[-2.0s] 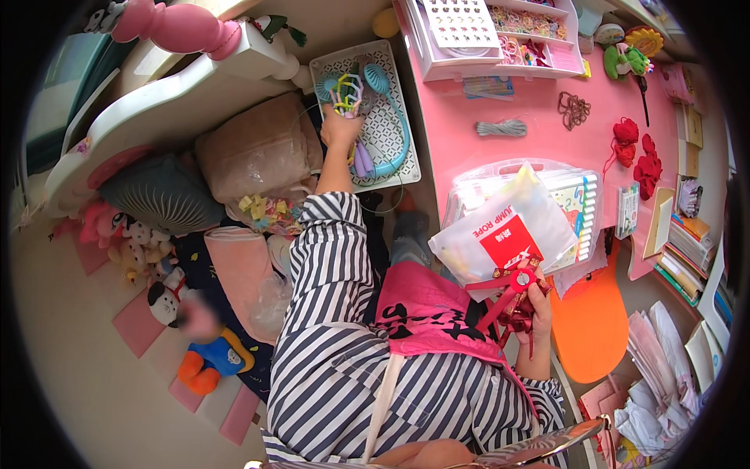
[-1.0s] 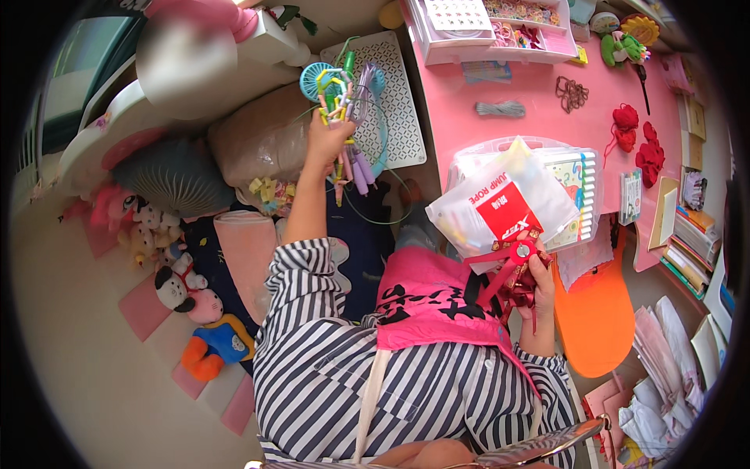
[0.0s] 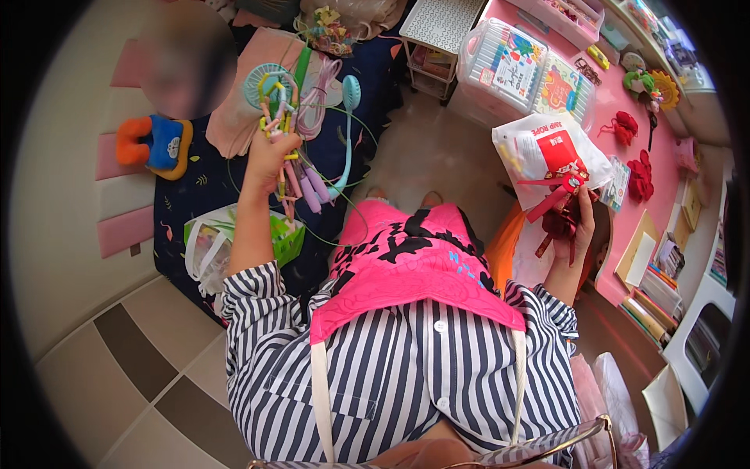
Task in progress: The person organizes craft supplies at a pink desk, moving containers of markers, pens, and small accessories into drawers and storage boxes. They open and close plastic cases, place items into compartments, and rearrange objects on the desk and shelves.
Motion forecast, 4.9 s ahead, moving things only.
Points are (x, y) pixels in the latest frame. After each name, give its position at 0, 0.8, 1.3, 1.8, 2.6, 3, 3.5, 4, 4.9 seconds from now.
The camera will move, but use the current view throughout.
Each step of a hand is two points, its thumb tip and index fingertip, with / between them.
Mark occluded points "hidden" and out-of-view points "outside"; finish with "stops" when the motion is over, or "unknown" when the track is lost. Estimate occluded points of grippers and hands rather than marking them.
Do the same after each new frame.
bundle of jump ropes and blue neck fan: (293, 131) (326, 147) (326, 141) (338, 130) (331, 135) (317, 137) (326, 107) (334, 64) (293, 89)
white jump rope pouch with red label: (551, 155) (504, 205) (479, 203) (470, 200) (475, 199) (475, 185) (488, 158) (482, 143) (377, 121)
red ribbon bow with silver center: (567, 185) (512, 234) (493, 232) (492, 237) (490, 235) (493, 215) (515, 167) (479, 130) (373, 76)
dark red ribbon rosette: (561, 220) (506, 271) (484, 274) (478, 274) (482, 273) (489, 252) (519, 201) (486, 156) (384, 85)
left hand: (298, 139)/(294, 128) (330, 153)/(326, 144) (330, 149)/(323, 135) (334, 142)/(327, 126) (331, 141)/(326, 131) (321, 146)/(315, 132) (326, 122)/(317, 110) (338, 80)/(334, 71) (349, 78)/(354, 70)
right hand: (586, 189)/(572, 174) (526, 237)/(518, 229) (503, 237)/(496, 228) (499, 241)/(491, 233) (503, 239)/(497, 228) (505, 215)/(498, 206) (527, 165)/(519, 161) (499, 118)/(487, 121) (367, 65)/(370, 71)

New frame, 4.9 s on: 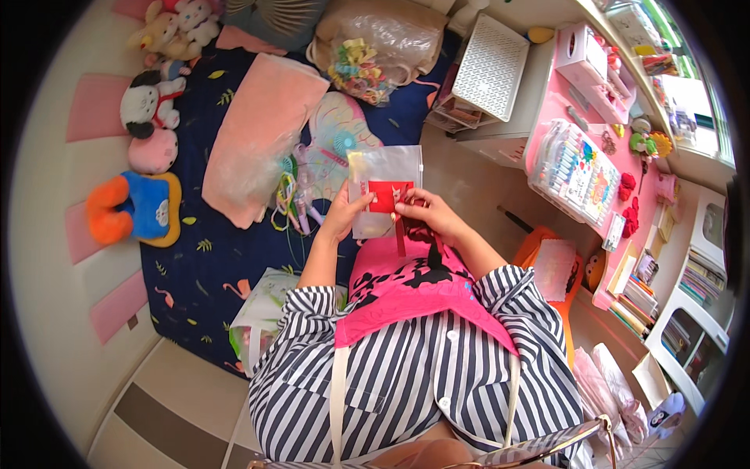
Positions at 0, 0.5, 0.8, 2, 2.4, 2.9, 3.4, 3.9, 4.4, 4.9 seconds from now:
white jump rope pouch with red label: (386, 190) (414, 167) (468, 163) (274, 209) stops
red ribbon bow with silver center: (405, 213) (439, 222) (528, 242) (407, 235) (394, 206) (464, 214) (445, 235) (406, 233) stops
dark red ribbon rosette: (418, 225) (446, 218) (523, 236) (410, 207) (403, 185) (472, 199) (459, 225) (449, 127) (449, 117) (452, 110)
left hand: (372, 195)/(369, 174) (378, 168)/(383, 149) (460, 156)/(462, 141) (430, 233)/(404, 182) (403, 204)/(397, 169) (464, 214)/(469, 181) (448, 245)/(448, 217) (414, 243)/(412, 227) (416, 251)/(414, 238) (416, 246)/(414, 234)
right hand: (398, 205)/(399, 202) (426, 227)/(438, 205) (502, 238)/(515, 220) (437, 202)/(403, 194) outside (571, 407)/(559, 399) (457, 224)/(454, 213) (448, 131)/(452, 121) (451, 120)/(452, 110) (453, 111)/(455, 103)

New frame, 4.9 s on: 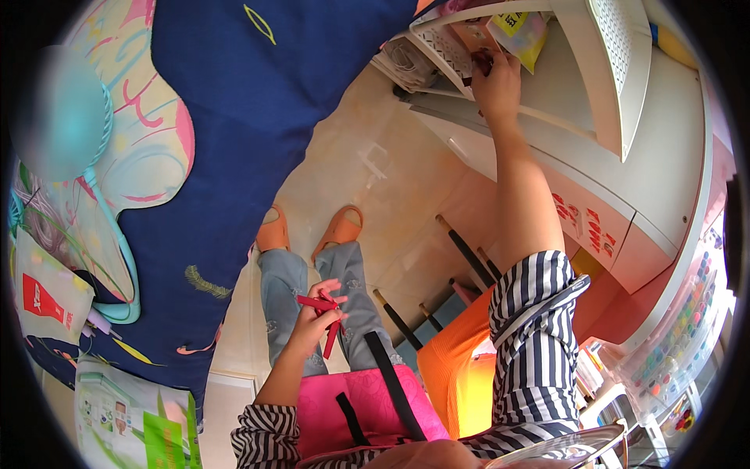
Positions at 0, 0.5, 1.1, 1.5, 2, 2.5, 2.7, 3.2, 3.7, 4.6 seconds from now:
red ribbon bow with silver center: (326, 308) (329, 293) (421, 179) (459, 78) (488, 77) (488, 77) (488, 77) hidden hidden hidden
dark red ribbon rosette: (482, 62) (464, 52) (448, 36) (448, 36) (448, 36) (448, 36) (448, 36) hidden hidden hidden
small marker cases with acrylic marker label: (696, 293) (696, 293) (696, 293) (696, 293) (696, 293) (696, 293) (696, 293) (665, 338) (667, 343) (667, 350)
small marker cases with pink elephant label: (663, 361) (663, 361) (663, 361) (663, 361) (663, 361) (663, 361) (663, 361) (642, 327) (651, 338) (630, 311)
left hand: (339, 312)/(335, 283) (344, 297)/(335, 271) (382, 279)/(338, 205) (365, 285)/(345, 232) (359, 342)/(356, 296) outside/(432, 467) (583, 435)/(593, 379) (681, 295)/(647, 223) (675, 318)/(644, 232) (673, 325)/(670, 269)
right hand: (476, 63)/(486, 51) (459, 48)/(484, 43) (403, 184)/(407, 162) (461, 100)/(468, 66) (413, 217)/(418, 193) (458, 399)/(458, 378) (534, 380)/(542, 365) (613, 311)/(604, 288) (620, 315)/(602, 293) (608, 301)/(605, 290)

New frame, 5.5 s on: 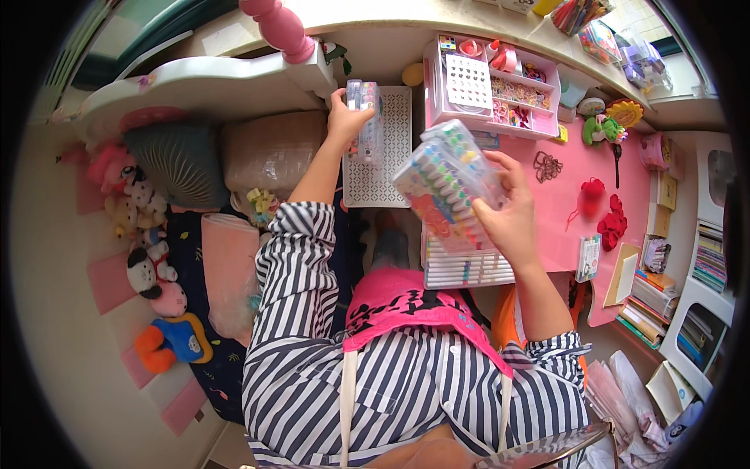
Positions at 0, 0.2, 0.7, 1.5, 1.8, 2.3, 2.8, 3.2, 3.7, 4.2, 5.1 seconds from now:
small marker cases with pink elephant label: (450, 188) (404, 152) (379, 106) (385, 118) (386, 114) (382, 110) (385, 115) (385, 115) (385, 115) (385, 115) (389, 110)
large clear case of white markers: (469, 256) (469, 256) (469, 256) (469, 256) (469, 256) (469, 256) (469, 256) (478, 246) (475, 241) (493, 238) (493, 238)
left hand: (369, 112)/(343, 93) (372, 108)/(345, 91) (364, 108)/(340, 92) (359, 107)/(342, 99) (377, 155)/(347, 125) (369, 150)/(343, 118) (358, 174)/(336, 144) (403, 261)/(396, 243) (427, 267)/(415, 245) (383, 241)/(381, 226) (378, 116)/(373, 120)
right hand: (478, 197)/(486, 157) (424, 159)/(428, 124) (389, 107)/(400, 84) (388, 114)/(399, 107) (397, 101)/(404, 93) (387, 139)/(401, 123) (417, 212)/(414, 195) (512, 260)/(518, 247) (510, 253)/(521, 236) (413, 205)/(427, 173) (378, 120)/(389, 120)

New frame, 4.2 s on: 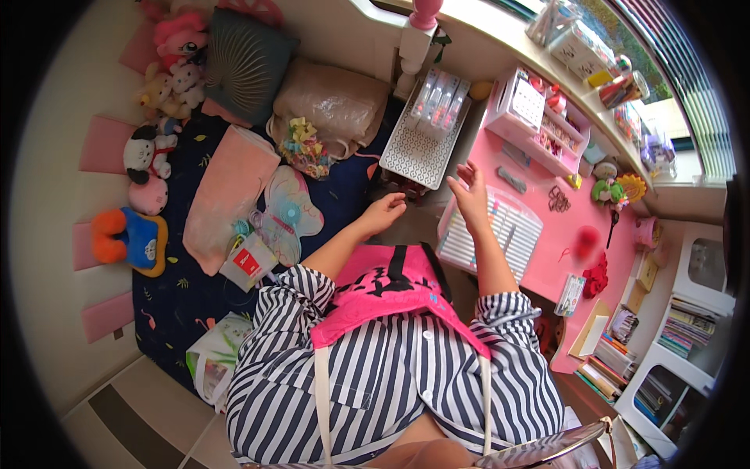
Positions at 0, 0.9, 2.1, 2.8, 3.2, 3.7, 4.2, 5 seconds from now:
small marker cases with acrylic marker label: (430, 96) (430, 96) (374, 126) (428, 106) (428, 112) (436, 109) stops
small marker cases with pink elephant label: (451, 106) (450, 105) (429, 105) hidden hidden hidden hidden hidden
left hand: (405, 206)/(404, 195) (438, 107)/(431, 110) (366, 154)/(363, 153) (451, 132)/(452, 121) (412, 116)/(408, 117) (389, 117)/(404, 132) (397, 113)/(402, 117) (406, 105)/(407, 111)
right hand: (449, 178)/(468, 159) (436, 110)/(443, 116) (413, 124)/(419, 129) (460, 110)/(449, 114) (452, 119)/(453, 132) (463, 117)/(458, 123) (456, 118)/(461, 110) (458, 139)/(436, 137)

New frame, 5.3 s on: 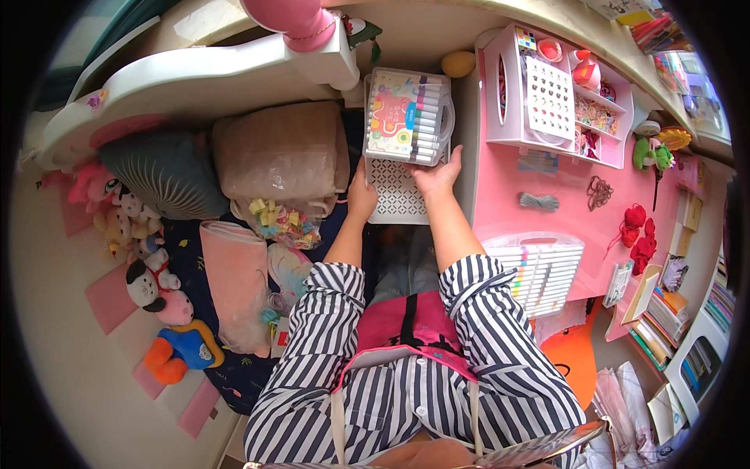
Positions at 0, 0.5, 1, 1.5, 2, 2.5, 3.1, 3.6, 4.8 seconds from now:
large clear case of white markers: (531, 274) (531, 274) (531, 274) (514, 277) (463, 296) (351, 304) (361, 285) (383, 261) (471, 190)
clear plastic lid with gray handle: hidden hidden hidden hidden (513, 243) (541, 225) (560, 263) stops
left hand: (369, 184)/(362, 156) (384, 173)/(364, 138) (430, 273)/(433, 250) (461, 288)/(444, 266) (387, 320)/(391, 298) (309, 340)/(312, 319) (298, 282)/(310, 270) (326, 222)/(337, 218) (390, 135)/(364, 128)
right hand: (462, 145)/(427, 141) (464, 133)/(434, 123) (490, 306)/(487, 293) (544, 271)/(553, 259) (555, 257)/(560, 250) (587, 250)/(593, 243) (422, 276)/(418, 259) (415, 293)/(423, 270) (437, 232)/(456, 221)

